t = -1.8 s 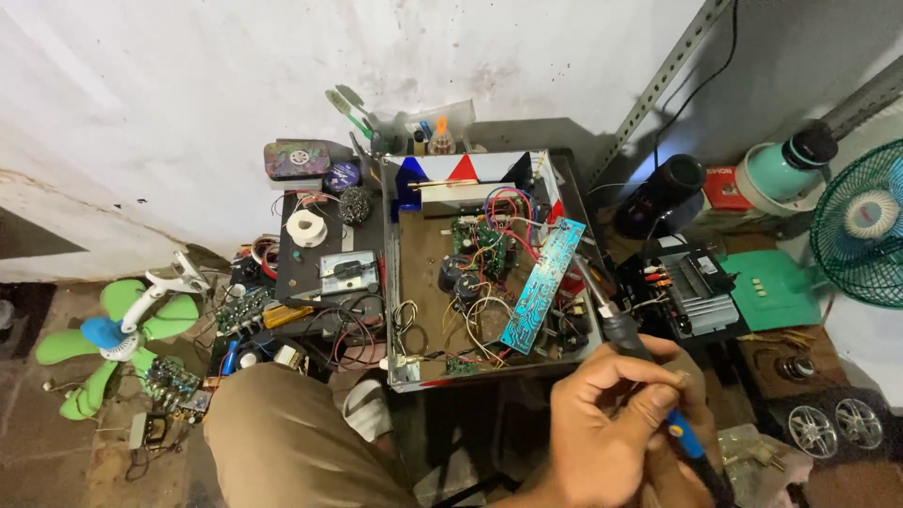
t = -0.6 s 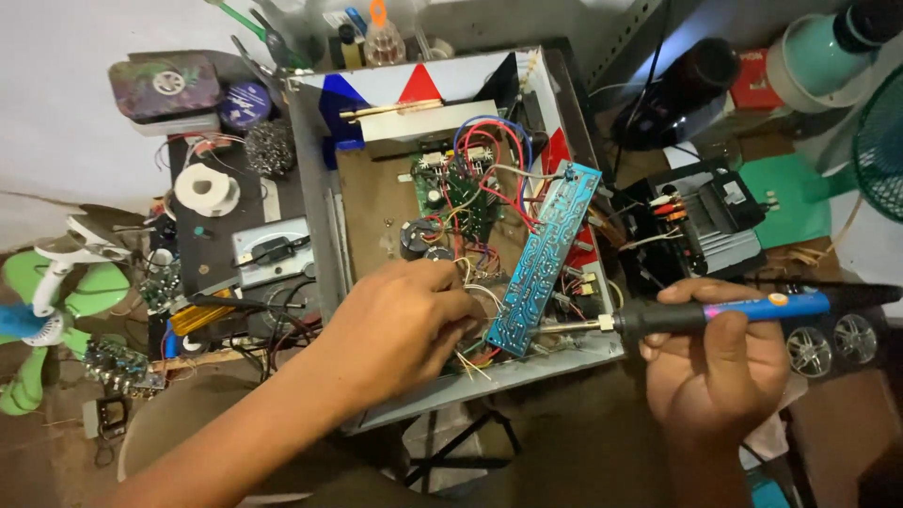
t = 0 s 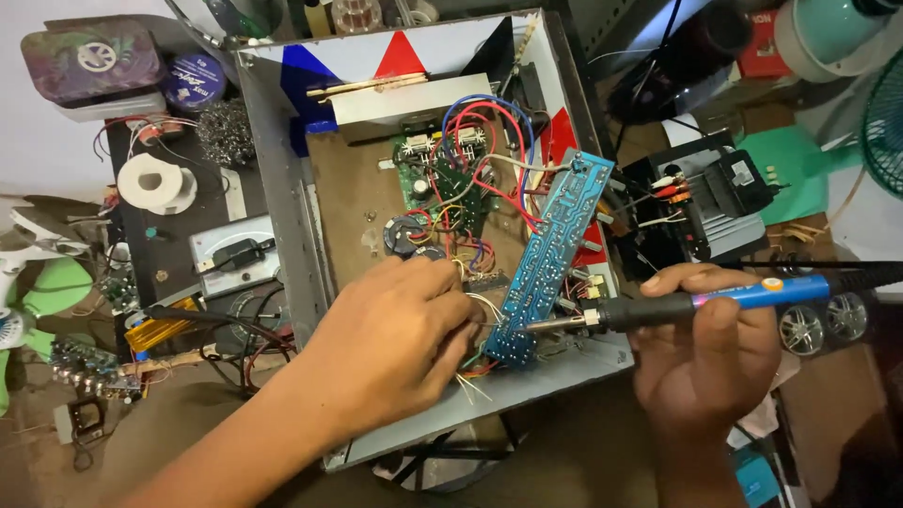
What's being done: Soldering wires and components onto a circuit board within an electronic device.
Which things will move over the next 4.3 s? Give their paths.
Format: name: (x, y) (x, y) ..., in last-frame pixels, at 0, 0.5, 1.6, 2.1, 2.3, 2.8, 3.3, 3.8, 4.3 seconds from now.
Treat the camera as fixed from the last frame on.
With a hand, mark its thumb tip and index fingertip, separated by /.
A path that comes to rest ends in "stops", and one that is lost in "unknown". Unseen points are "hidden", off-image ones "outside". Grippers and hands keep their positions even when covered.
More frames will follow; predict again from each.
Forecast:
blue soldering iron: (705, 302) (703, 323) (664, 415) (652, 413) (658, 408) (663, 455) (653, 447) (650, 450) (645, 453)
left hand: (467, 328)/(464, 329) (467, 335)/(458, 337) (475, 339)/(462, 342) (480, 338)/(474, 329) (474, 333)/(475, 322) (476, 349)/(471, 318) (478, 343)/(476, 321) stops
right hand: (721, 302)/(693, 294) (721, 324)/(704, 311) (624, 414)/(635, 393) (603, 403)/(621, 383) (607, 395)/(635, 383) (603, 429)/(639, 432) (598, 421)/(619, 415) (594, 426)/(613, 420) (591, 425)/(610, 423)

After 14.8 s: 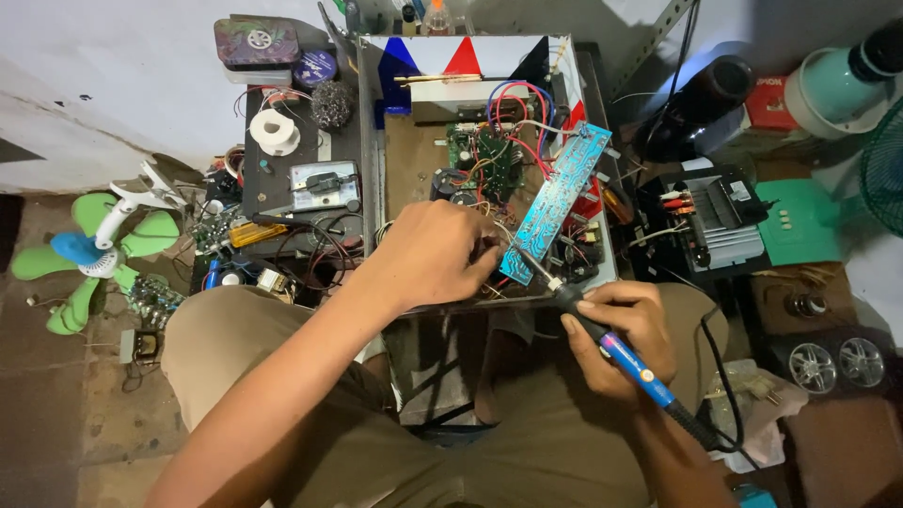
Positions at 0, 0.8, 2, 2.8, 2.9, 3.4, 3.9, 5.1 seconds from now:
blue soldering iron: (607, 340) (605, 338) (603, 340) (603, 339) (603, 340) (606, 338) (624, 333) (615, 329)
left hand: (493, 252)/(491, 236) (493, 251)/(494, 246) (490, 253)/(488, 238) (492, 250)/(482, 256) (491, 253)/(484, 245) (491, 253)/(490, 239) stops
right hand: (565, 312)/(579, 307) (564, 316)/(581, 308) (559, 314)/(575, 309) (562, 317)/(579, 309) (561, 315)/(576, 307) (561, 313)/(577, 308) (580, 304)/(598, 299) (568, 304)/(586, 299)

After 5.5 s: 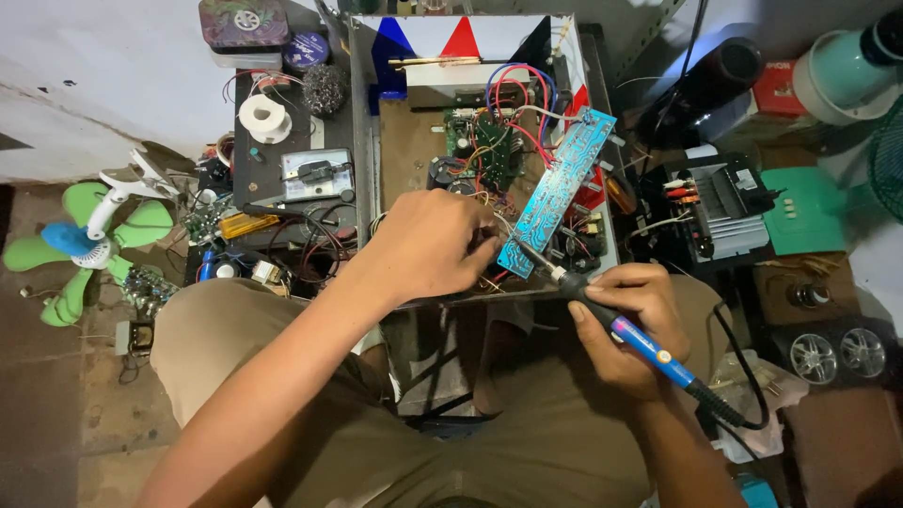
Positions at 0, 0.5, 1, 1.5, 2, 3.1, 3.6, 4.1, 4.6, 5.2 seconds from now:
blue soldering iron: (618, 325) (618, 325) (617, 326) (616, 325) (697, 268) (645, 117) (623, 137) (611, 139) (606, 140) (604, 141)
left hand: (488, 243)/(487, 231) (489, 244)/(489, 227) (488, 244)/(489, 227) (487, 243)/(487, 226) (475, 219)/(485, 224) (504, 225)/(494, 217) (502, 223)/(492, 219) stops
right hand: (569, 299)/(590, 293) (568, 300)/(588, 293) (571, 296)/(587, 291) (567, 300)/(585, 294) (645, 262)/(667, 245) (614, 134)/(602, 141) (586, 154)/(582, 159) (576, 159)/(574, 161) stops

